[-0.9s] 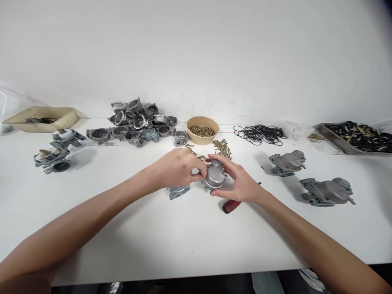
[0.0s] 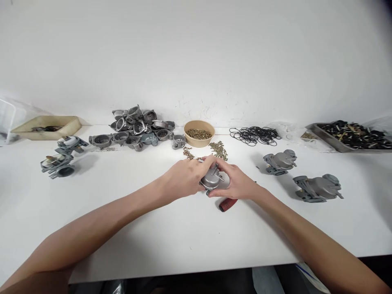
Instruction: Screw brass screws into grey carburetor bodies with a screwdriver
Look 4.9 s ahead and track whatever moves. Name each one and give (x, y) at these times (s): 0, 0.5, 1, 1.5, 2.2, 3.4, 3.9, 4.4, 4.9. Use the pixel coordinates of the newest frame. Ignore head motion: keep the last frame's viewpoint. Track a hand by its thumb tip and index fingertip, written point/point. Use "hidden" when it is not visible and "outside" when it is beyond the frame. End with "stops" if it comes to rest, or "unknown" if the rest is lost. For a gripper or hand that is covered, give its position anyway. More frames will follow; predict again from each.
red-handled screwdriver: (229, 203) (229, 204) (245, 140) (236, 139) (228, 140) (235, 140) (234, 140) (237, 145) (234, 138)
left hand: (205, 187)/(209, 168) (214, 195)/(219, 173) (209, 188)/(217, 175) stops
right hand: (210, 195)/(208, 164) (233, 202)/(227, 209) (245, 154)/(250, 114) (235, 153)/(234, 121) (228, 159)/(222, 128) (231, 161)/(226, 129) (230, 160)/(221, 137) (236, 152)/(224, 132) (230, 162)/(225, 126)

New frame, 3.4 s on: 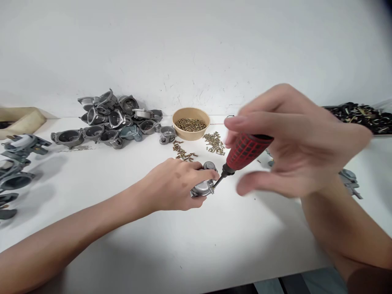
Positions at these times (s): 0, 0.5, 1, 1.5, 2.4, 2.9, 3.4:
left hand: (199, 191)/(213, 178) (199, 191)/(213, 178) (199, 191)/(210, 180) (199, 191)/(213, 179) (194, 197)/(218, 170) (199, 213)/(215, 172) (201, 219)/(219, 168)
right hand: (233, 181)/(223, 125) (230, 184)/(213, 141) (241, 161)/(220, 128) unknown

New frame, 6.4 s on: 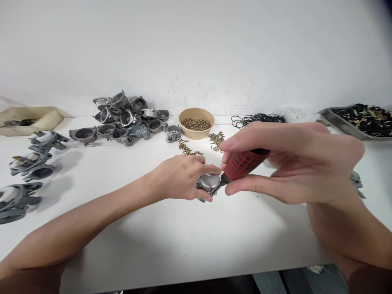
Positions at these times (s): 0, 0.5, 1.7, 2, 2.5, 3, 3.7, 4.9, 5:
red-handled screwdriver: (241, 165) (253, 164) (221, 184) (218, 186) (218, 186) (218, 186) (218, 186) (190, 178) (162, 159)
grey carburetor body: (209, 184) hidden (206, 199) (209, 199) (241, 222) (268, 207) (298, 191) (267, 221) (267, 221)
grey carburetor body: hidden hidden (166, 184) (166, 184) (161, 185) (159, 189) stops

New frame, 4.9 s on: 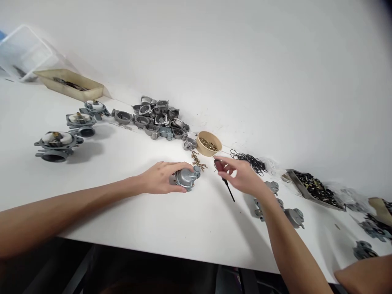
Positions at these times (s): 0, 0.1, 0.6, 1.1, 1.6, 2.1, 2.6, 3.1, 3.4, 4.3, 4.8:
red-handled screwdriver: (223, 173) (229, 155) (228, 142) (225, 144) (222, 146) (221, 149) (221, 150) (220, 149) (221, 150) (223, 150) (228, 155)
right hand: (221, 172)/(214, 162) (229, 156)/(229, 134) (222, 155)/(235, 132) (219, 154)/(231, 132) (212, 166)/(236, 137) (218, 163)/(226, 142) (221, 164)/(225, 143) (215, 167)/(226, 145) (217, 168)/(225, 145) (217, 166)/(221, 147) (225, 167)/(223, 162)

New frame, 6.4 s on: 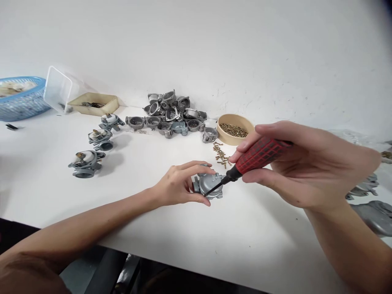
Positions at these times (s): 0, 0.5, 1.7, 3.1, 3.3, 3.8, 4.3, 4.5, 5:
red-handled screwdriver: (254, 158) (252, 162) (235, 172) (269, 162) (271, 154) (269, 150) (258, 155) (257, 155) (269, 152)
grey carburetor body: (208, 185) (209, 185) (213, 187) (214, 183) (215, 183) (216, 185) (212, 182) (210, 181) (202, 179)
left hand: (210, 208)/(213, 175) (211, 207)/(214, 174) (214, 201)/(216, 172) (216, 197)/(213, 176) (219, 206)/(216, 185) (213, 195)/(216, 188) (215, 196)/(206, 186) (213, 195)/(204, 179) (197, 187)/(213, 179)
right hand: (238, 171)/(265, 128) (247, 175)/(250, 128) (232, 192)/(221, 162) (262, 166)/(261, 135) (260, 167)/(259, 128) (259, 161)/(257, 137) (250, 159)/(244, 145) (248, 160)/(241, 148) (261, 152)/(258, 140)

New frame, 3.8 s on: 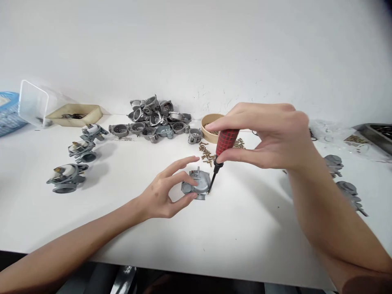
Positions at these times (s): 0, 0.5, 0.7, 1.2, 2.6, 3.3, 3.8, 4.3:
red-handled screwdriver: (224, 147) (218, 152) (217, 152) (225, 149) (235, 148) (225, 148) (224, 138) (217, 146)
grey carburetor body: (197, 184) (194, 182) (193, 181) (184, 180) (195, 174) stops
left hand: (195, 194)/(197, 187) (198, 195)/(188, 186) (197, 195)/(187, 180) (181, 189)/(195, 179) (195, 180)/(204, 177) (202, 183)/(206, 186) (200, 184)/(203, 186) (200, 183)/(205, 182)
right hand: (219, 158)/(211, 137) (213, 157)/(204, 145) (212, 158)/(203, 147) (220, 149)/(214, 139) (237, 144)/(223, 142) (224, 146)/(212, 144) (222, 143)/(209, 125) (214, 151)/(195, 131)

